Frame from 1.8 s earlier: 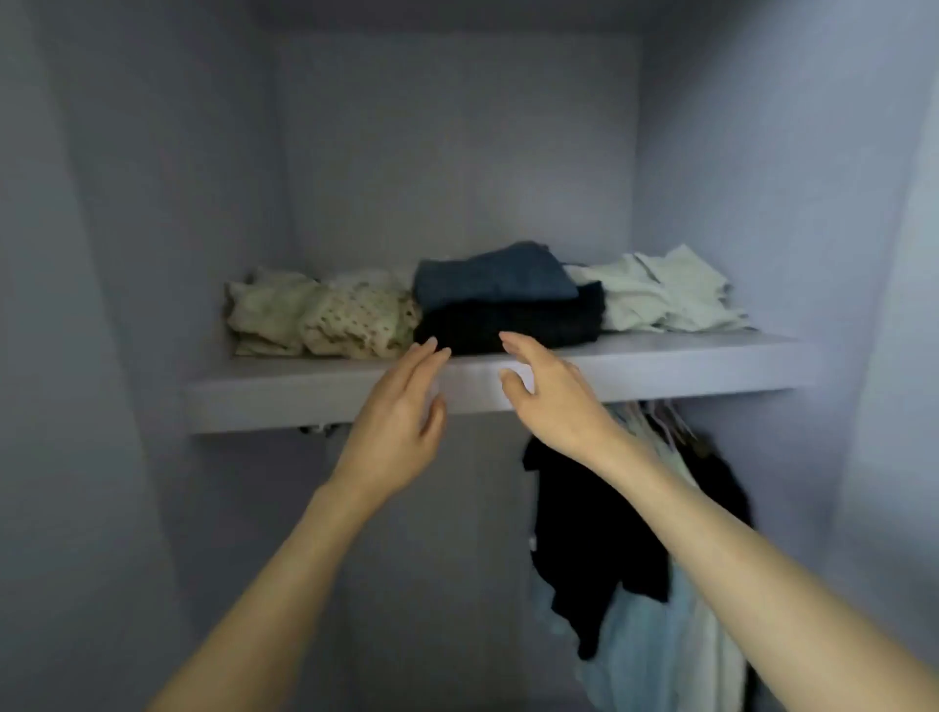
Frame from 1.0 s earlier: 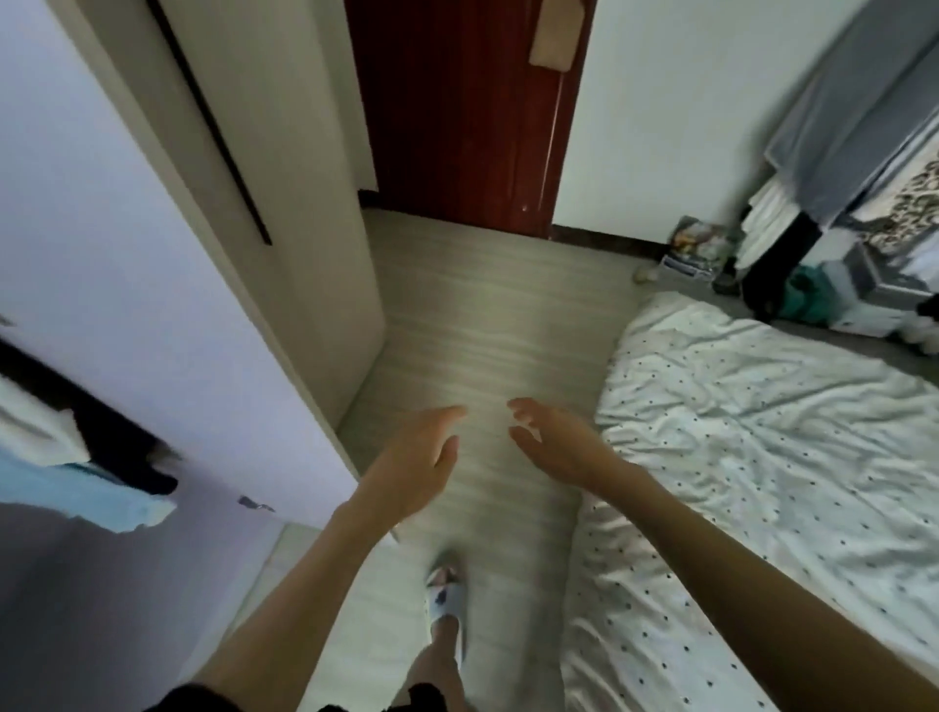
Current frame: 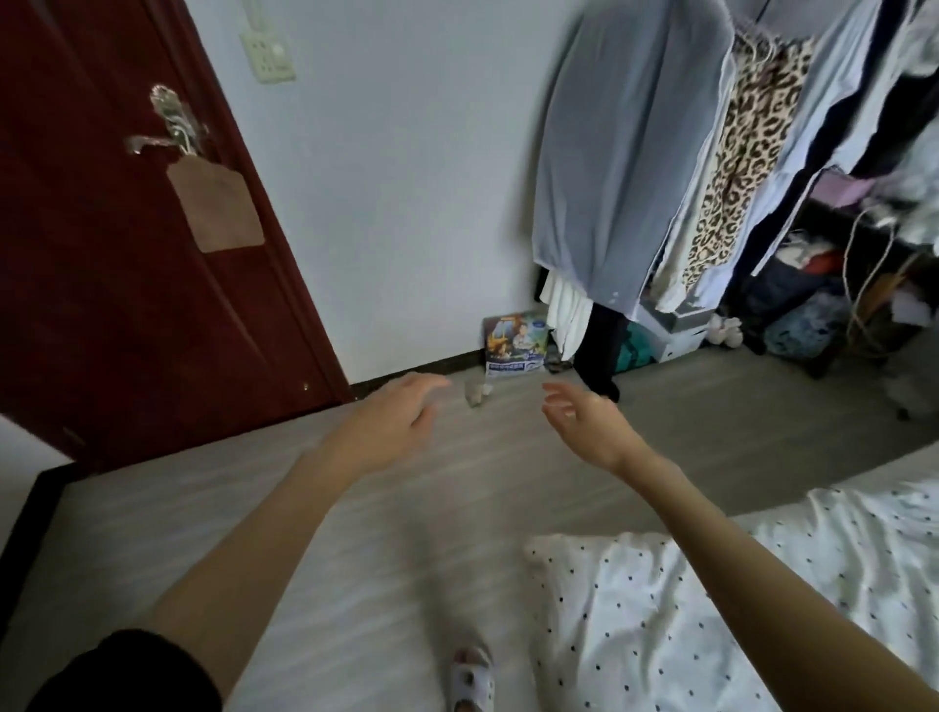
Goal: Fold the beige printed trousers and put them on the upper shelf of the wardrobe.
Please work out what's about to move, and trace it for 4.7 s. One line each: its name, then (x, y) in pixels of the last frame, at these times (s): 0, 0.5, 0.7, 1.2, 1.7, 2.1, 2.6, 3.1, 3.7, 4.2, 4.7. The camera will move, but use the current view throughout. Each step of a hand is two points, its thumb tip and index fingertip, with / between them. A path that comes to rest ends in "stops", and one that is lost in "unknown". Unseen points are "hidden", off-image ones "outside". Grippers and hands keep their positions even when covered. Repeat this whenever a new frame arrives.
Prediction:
left hand: (435, 397)/(450, 372) (585, 274)/(598, 268) (642, 256)/(656, 255) (844, 285)/(869, 295) outside outside outside outside outside outside outside
right hand: (543, 405)/(540, 385) (649, 282)/(652, 276) (699, 271)/(706, 268) (901, 311)/(914, 318) outside outside outside outside outside outside outside

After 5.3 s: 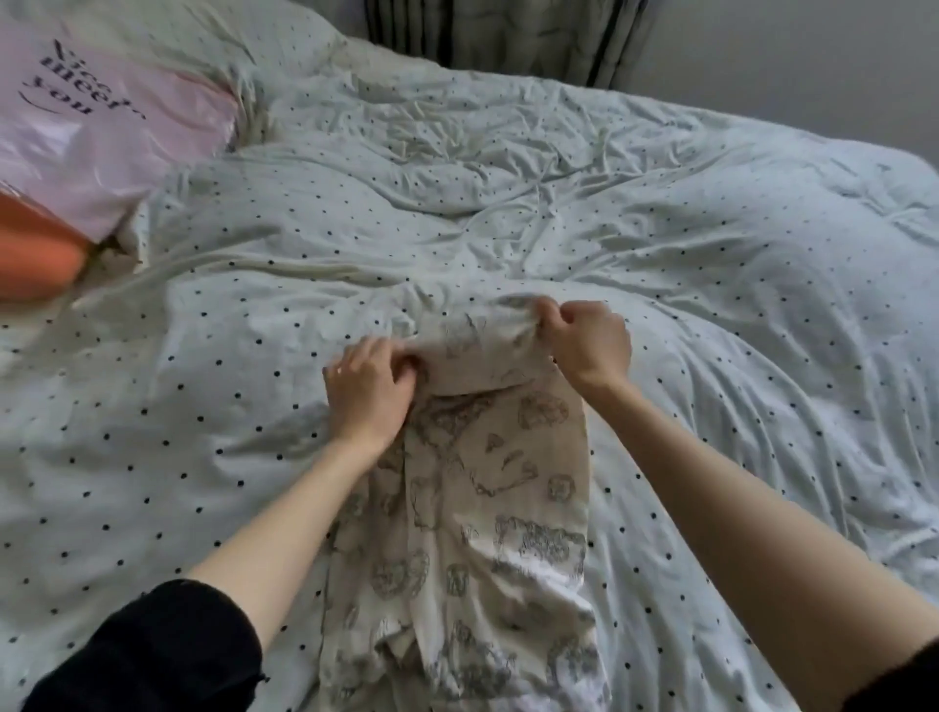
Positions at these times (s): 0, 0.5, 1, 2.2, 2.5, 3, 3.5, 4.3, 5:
beige printed trousers: (467, 492) (463, 445) (517, 477) (665, 592) (646, 582) (719, 578) outside hidden hidden
left hand: (402, 358)/(401, 348) (432, 386)/(413, 350) (535, 425)/(514, 441) (531, 487)/(536, 474) (609, 535)/(638, 506) (675, 439)/(674, 436) outside unknown
right hand: (543, 296)/(545, 342) (514, 384)/(532, 339) (636, 369)/(628, 365) (878, 621)/(876, 584) (702, 524)/(719, 493) (817, 466)/(836, 477) outside unknown

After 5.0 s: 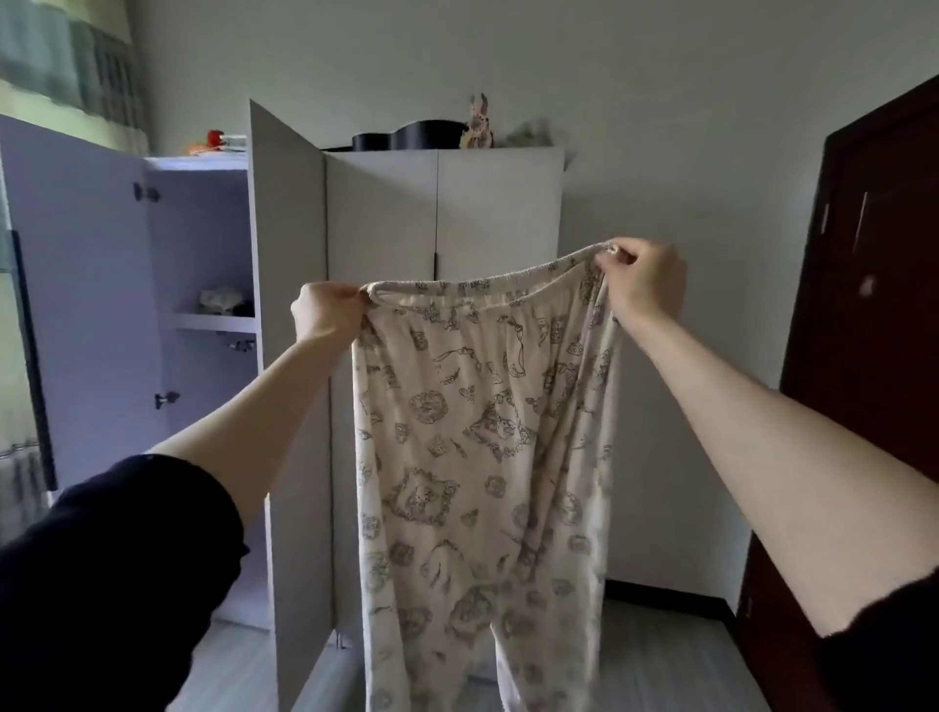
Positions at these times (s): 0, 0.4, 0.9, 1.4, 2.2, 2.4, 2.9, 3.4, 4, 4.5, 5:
beige printed trousers: (481, 477) (464, 482) outside hidden outside outside outside outside outside outside outside
left hand: (363, 298)/(373, 297) (307, 353)/(311, 337) outside unknown
right hand: (602, 247)/(603, 242) (533, 312)/(537, 312) outside unknown

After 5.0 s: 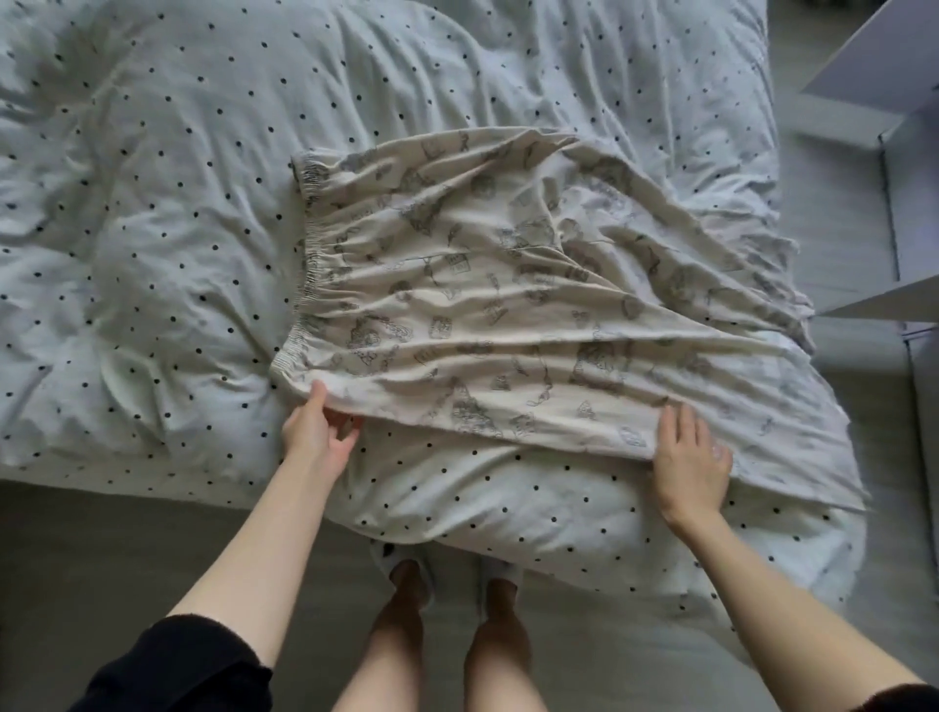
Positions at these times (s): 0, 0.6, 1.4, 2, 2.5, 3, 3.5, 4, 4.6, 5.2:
beige printed trousers: (565, 308) (583, 355) (617, 283) (584, 245) (559, 254) (585, 250) (622, 243) (567, 217) (481, 187) (484, 198)
left hand: (327, 382)/(335, 386) (308, 464)/(307, 456) (352, 182)/(358, 193) (463, 201)/(441, 168) (591, 224)/(575, 190) (591, 229)/(567, 204) (510, 233)/(497, 197) (319, 206)/(313, 204) (273, 152)/(288, 161) (279, 172)/(281, 177)
right hand: (672, 453)/(676, 401) (764, 510)/(744, 494) (874, 281)/(858, 292) (726, 238)/(742, 208) (815, 276)/(819, 281) (764, 221)/(783, 208) (582, 260)/(591, 227) (416, 156)/(419, 108) (305, 113)/(299, 123) (327, 186)/(339, 139)

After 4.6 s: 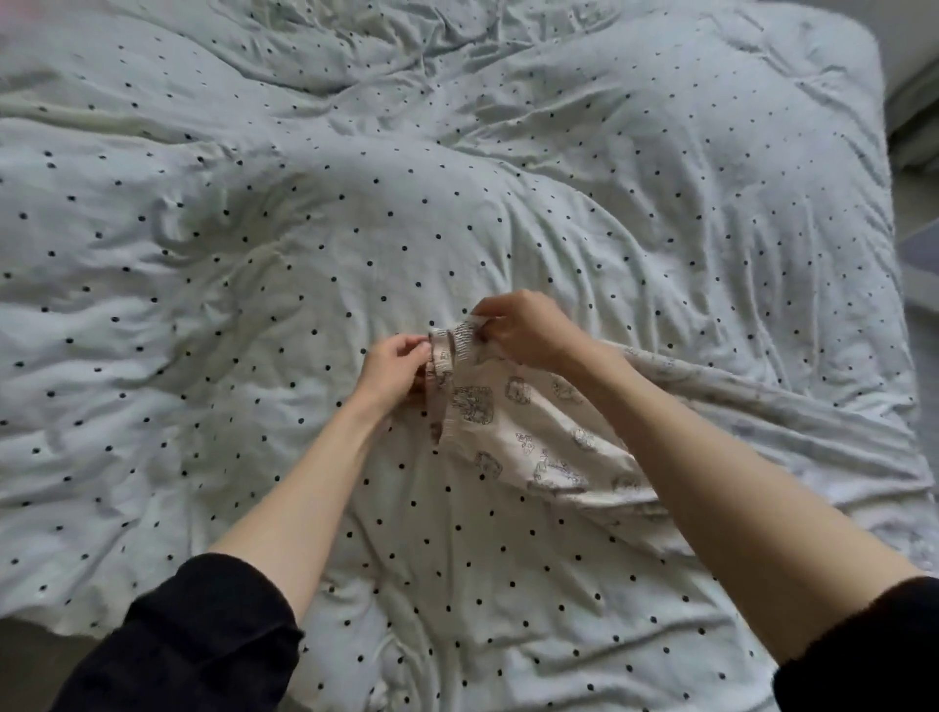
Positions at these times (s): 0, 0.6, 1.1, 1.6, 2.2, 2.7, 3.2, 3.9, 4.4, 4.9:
beige printed trousers: (660, 433) (670, 457) (612, 443) (701, 461) (686, 461) (806, 485) (783, 481) (823, 488) (797, 475) (759, 471)
left hand: (425, 340)/(433, 343) (432, 368)/(427, 365) (310, 327)/(304, 327) (554, 397)/(554, 386) (524, 401)/(513, 386) (791, 458)/(790, 436) (666, 450)/(628, 414) (712, 423)/(725, 386) (807, 449)/(795, 412) (691, 455)/(663, 431)
right hand: (477, 323)/(466, 327) (490, 404)/(506, 351) (355, 386)/(371, 333) (623, 422)/(626, 397) (572, 426)/(568, 393) (843, 458)/(797, 443) (718, 497)/(715, 444) (741, 448)/(707, 402) (840, 443)/(795, 429) (763, 479)/(754, 433)

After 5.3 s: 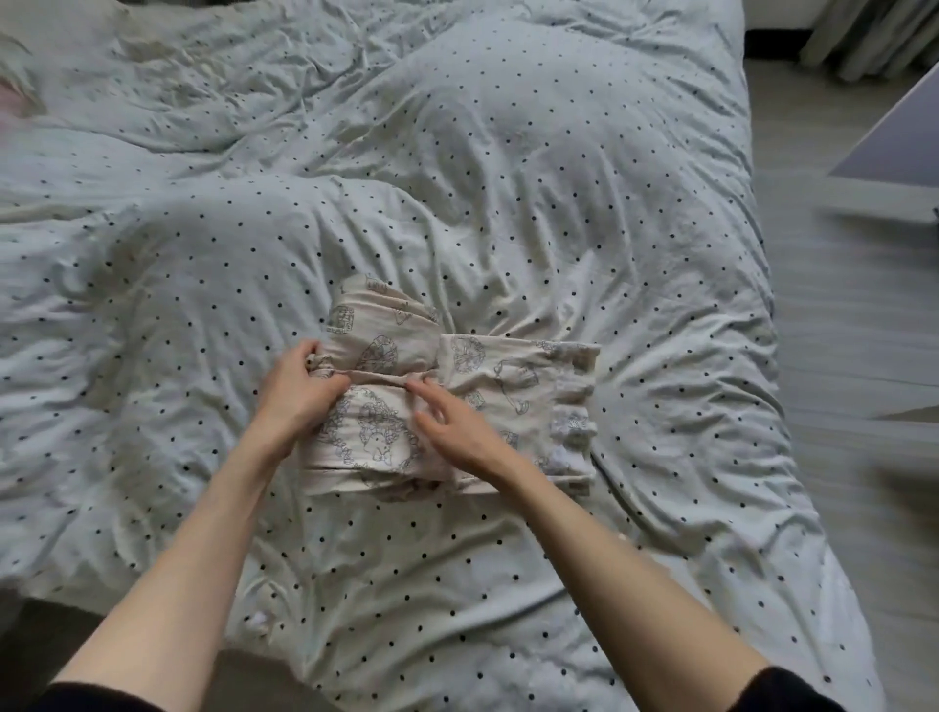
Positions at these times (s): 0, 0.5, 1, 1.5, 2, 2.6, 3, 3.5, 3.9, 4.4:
beige printed trousers: (418, 399) (512, 413) (515, 423) (511, 412) (505, 425) (505, 461) (635, 537) outside outside outside
left hand: (350, 379)/(340, 352) (517, 429)/(525, 394) (479, 463)/(487, 396) (435, 434)/(490, 393) (456, 428)/(468, 416) (446, 472)/(472, 457) (552, 535)/(595, 509) outside outside outside
right hand: (411, 409)/(404, 376) (588, 423)/(566, 430) (562, 439)/(567, 425) (490, 486)/(514, 417) (442, 463)/(543, 426) (506, 545)/(522, 476) (674, 622)/(670, 553) outside unknown

